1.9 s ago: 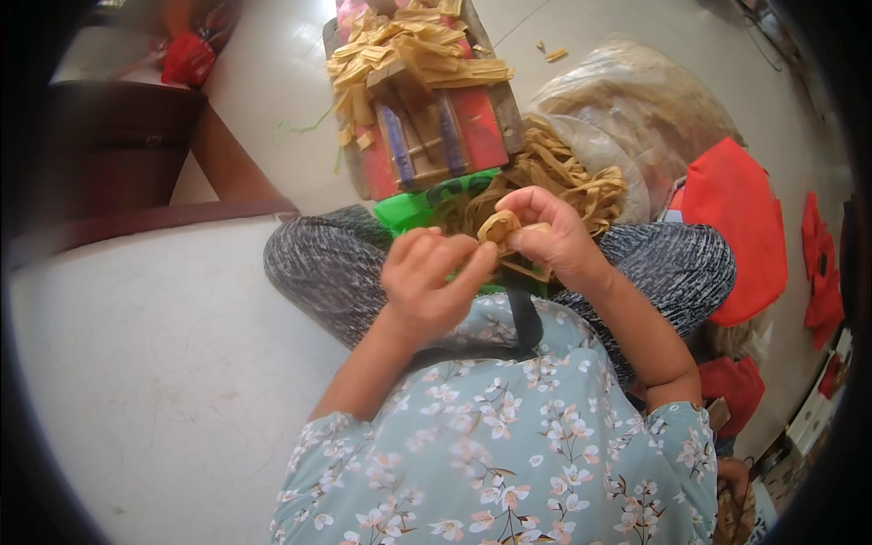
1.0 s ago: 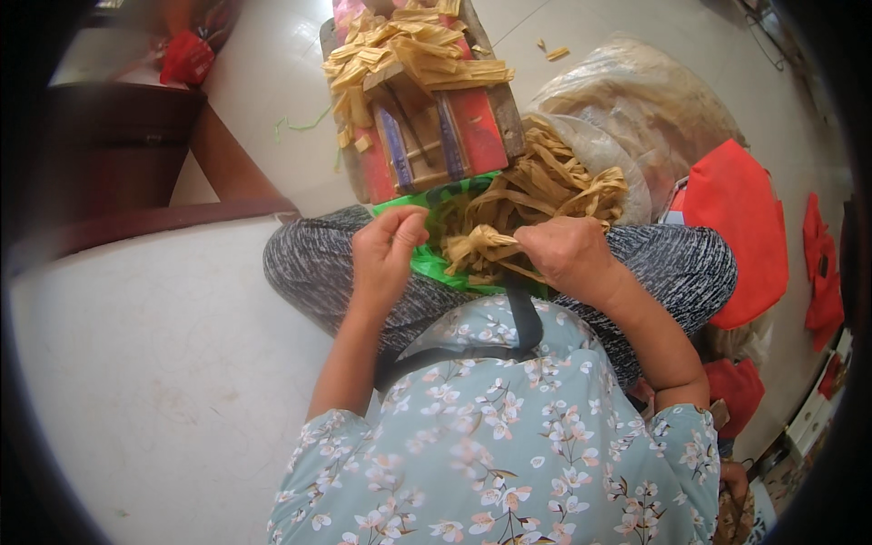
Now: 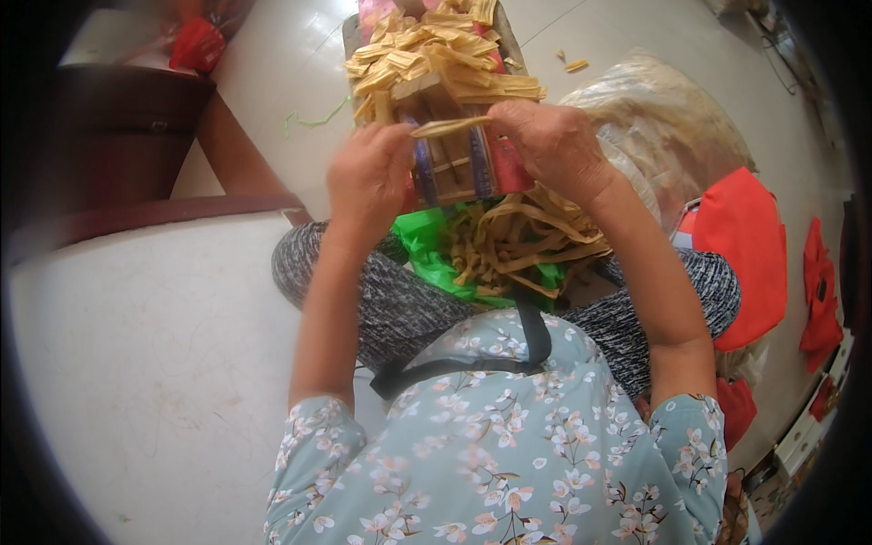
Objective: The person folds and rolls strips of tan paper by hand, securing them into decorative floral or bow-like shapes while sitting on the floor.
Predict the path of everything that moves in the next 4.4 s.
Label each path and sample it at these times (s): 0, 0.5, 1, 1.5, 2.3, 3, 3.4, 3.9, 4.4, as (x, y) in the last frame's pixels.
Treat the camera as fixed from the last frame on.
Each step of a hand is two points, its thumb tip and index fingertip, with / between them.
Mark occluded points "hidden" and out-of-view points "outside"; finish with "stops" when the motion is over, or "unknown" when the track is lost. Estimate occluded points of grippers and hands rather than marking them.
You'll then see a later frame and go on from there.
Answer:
long tan paper strip: (452, 127) (489, 233) (459, 223) (514, 252) (511, 256) (508, 272) (502, 294) (461, 132) (495, 271)
left hand: (407, 147)/(409, 134) (441, 223)/(444, 220) (427, 275)/(451, 283) (520, 304)/(512, 292) (505, 275)/(502, 262) (491, 282)/(496, 253) (470, 295)/(476, 289) (413, 145)/(410, 134) (475, 250)/(486, 268)
right hand: (509, 126)/(497, 114) (525, 228)/(512, 213) (531, 248)/(513, 232) (527, 263)/(527, 280) (521, 261)/(506, 234) (514, 284)/(532, 280) (537, 306)/(543, 300) (507, 134)/(497, 126) (504, 249)/(492, 236)

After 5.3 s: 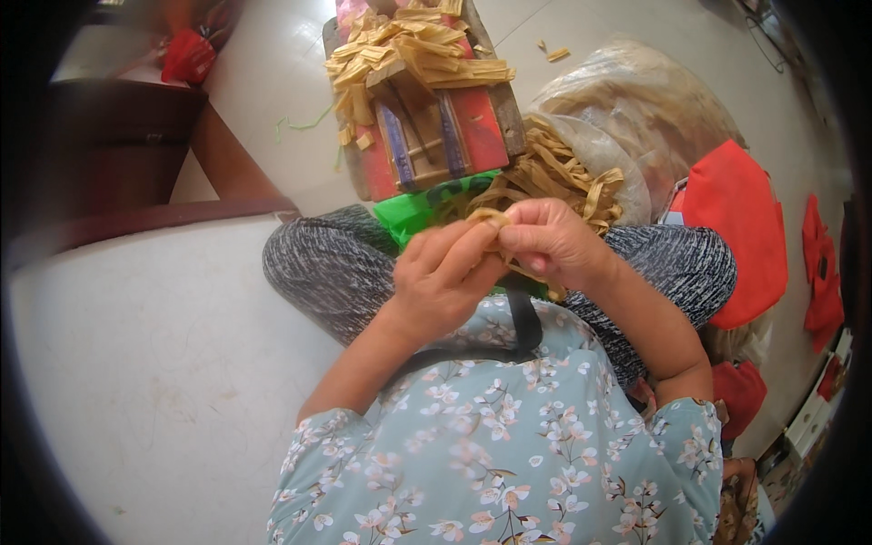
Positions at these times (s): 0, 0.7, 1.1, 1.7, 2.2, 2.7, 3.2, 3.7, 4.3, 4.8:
long tan paper strip: (489, 218) (492, 232) (478, 224) (491, 286) (418, 111) (483, 207) (444, 204) (493, 221) (490, 223) (475, 233)
left hand: (492, 264)/(492, 258) (486, 255)/(480, 239) (438, 225)/(443, 229) (461, 295)/(459, 286) (382, 129)/(380, 124) (391, 201)/(384, 186) (391, 246)/(412, 263) (490, 262)/(493, 253) (456, 242)/(463, 231) (449, 222)/(452, 227)
right hand: (499, 228)/(503, 247) (498, 236)/(485, 212) (516, 234)/(507, 209) (517, 294)/(529, 287) (470, 107)/(465, 102) (518, 193)/(507, 177) (511, 196)/(505, 178) (488, 235)/(494, 253) (503, 228)/(493, 205) (491, 227)/(485, 206)

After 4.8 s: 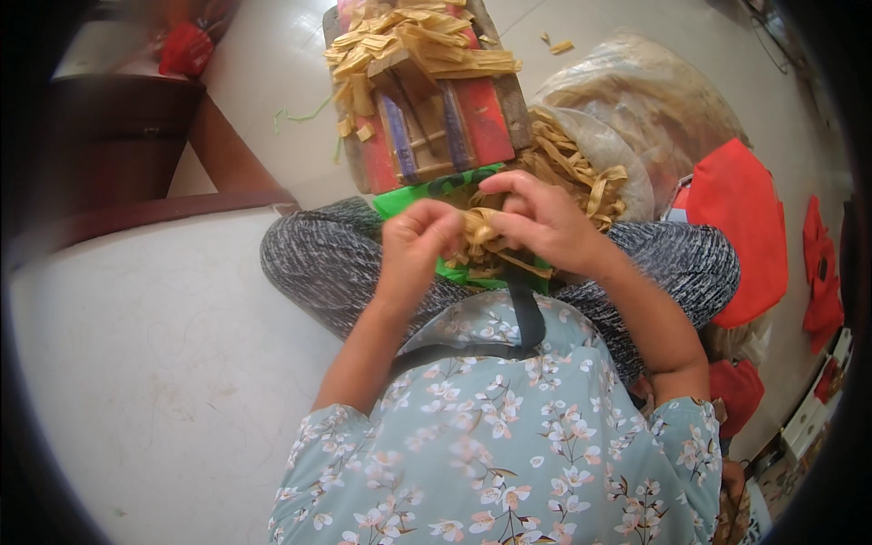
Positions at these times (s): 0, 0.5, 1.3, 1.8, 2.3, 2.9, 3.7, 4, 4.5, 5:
long tan paper strip: (480, 226) (489, 232) (427, 111) (494, 103) (461, 247) (458, 214) (490, 220) (489, 214) (481, 214) (493, 263)
left hand: (453, 215)/(455, 220) (477, 239)/(476, 203) (386, 141)/(387, 128) (385, 165)/(384, 154) (452, 226)/(469, 229) (477, 274)/(475, 252) (459, 214)/(465, 205) (488, 237)/(482, 224) (441, 203)/(446, 211) (480, 275)/(475, 259)
right hand: (496, 221)/(490, 199) (502, 237)/(513, 234) (473, 103)/(484, 106) (524, 107)/(525, 108) (498, 230)/(482, 217) (492, 237)/(498, 248) (503, 226)/(501, 215) (499, 214)/(484, 196) (515, 220)/(510, 197) (502, 269)/(517, 263)

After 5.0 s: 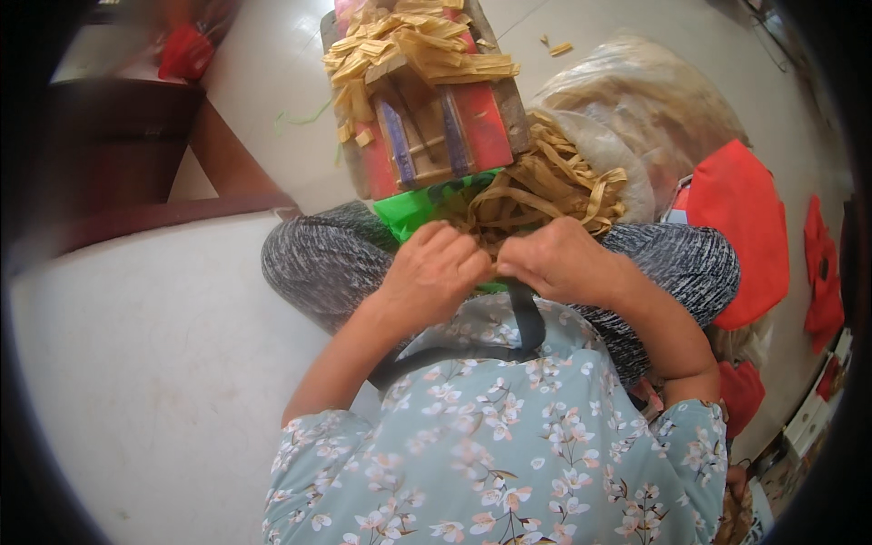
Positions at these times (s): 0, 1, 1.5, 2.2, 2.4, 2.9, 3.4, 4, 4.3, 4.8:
long tan paper strip: (495, 268) (450, 189) (430, 112) (468, 245) (450, 213) (491, 235) (484, 242) (485, 229) (477, 225) (492, 275)
left hand: (481, 280)/(477, 265) (423, 212)/(419, 192) (380, 127)/(381, 124) (459, 236)/(470, 258) (380, 247)/(402, 268) (488, 265)/(485, 257) (459, 227)/(466, 217) (482, 241)/(478, 234) (429, 219)/(432, 220) (468, 282)/(464, 270)
right hand: (503, 274)/(518, 268) (478, 176)/(485, 171) (484, 112)/(486, 105) (490, 230)/(470, 212) (514, 204)/(503, 192) (494, 241)/(500, 260) (499, 237)/(488, 231) (485, 219)/(469, 200) (515, 233)/(507, 213) (522, 280)/(527, 275)

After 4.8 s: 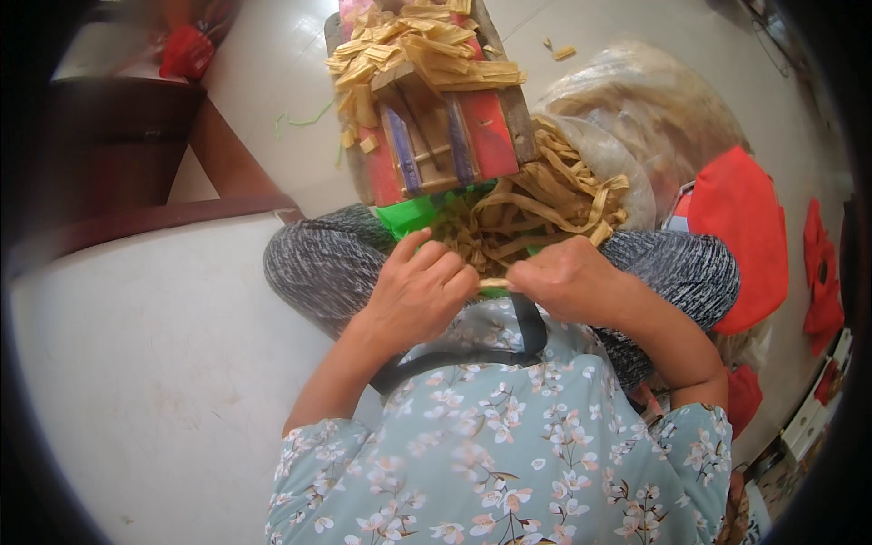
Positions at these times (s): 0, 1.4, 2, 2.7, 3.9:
long tan paper strip: (493, 283) (469, 223) (490, 233) (483, 251) (483, 228)
left hand: (469, 290)/(466, 279) (434, 235)/(449, 261) (492, 268)/(486, 255) (466, 243)/(469, 237) (482, 247)/(476, 240)
right hand: (523, 289)/(529, 283) (510, 209)/(502, 200) (503, 244)/(503, 263) (501, 245)/(495, 245) (489, 225)/(477, 206)

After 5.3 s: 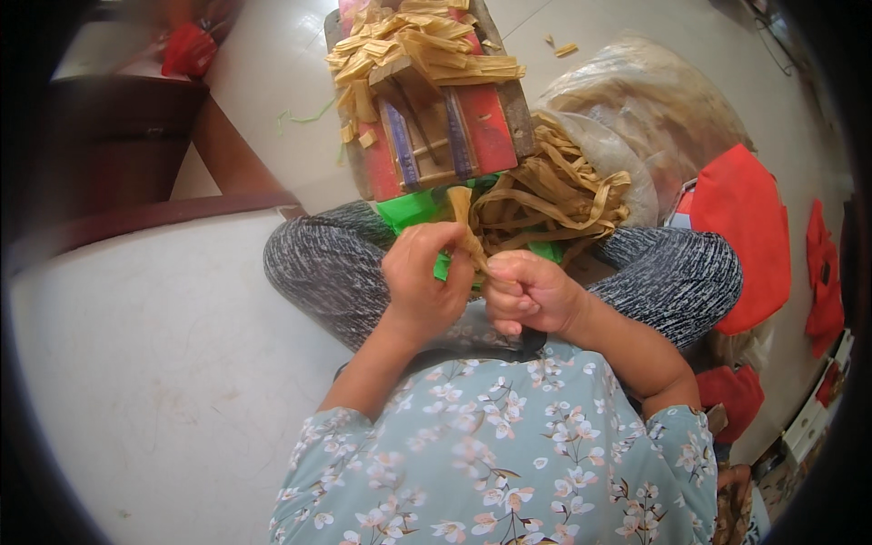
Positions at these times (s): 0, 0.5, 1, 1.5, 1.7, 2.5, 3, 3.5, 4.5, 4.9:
long tan paper strip: (470, 241) (471, 246) (486, 265) (498, 291) (496, 315) (485, 102) (555, 194) (554, 194) (551, 192) (631, 236)
left hand: (460, 247)/(460, 230) (426, 234)/(429, 209) (452, 249)/(449, 279) (476, 296)/(487, 278) (463, 309)/(462, 300) (373, 157)/(373, 148) (434, 232)/(433, 216) (450, 258)/(443, 249) (504, 260)/(505, 250) (500, 301)/(500, 296)
right hand: (496, 258)/(517, 283) (506, 262)/(531, 287) (523, 286)/(546, 286) (511, 307)/(534, 298) (519, 324)/(542, 315) (498, 109)/(502, 109) (567, 199)/(565, 194) (452, 229)/(446, 217) (597, 218)/(565, 210) (755, 144)/(736, 122)

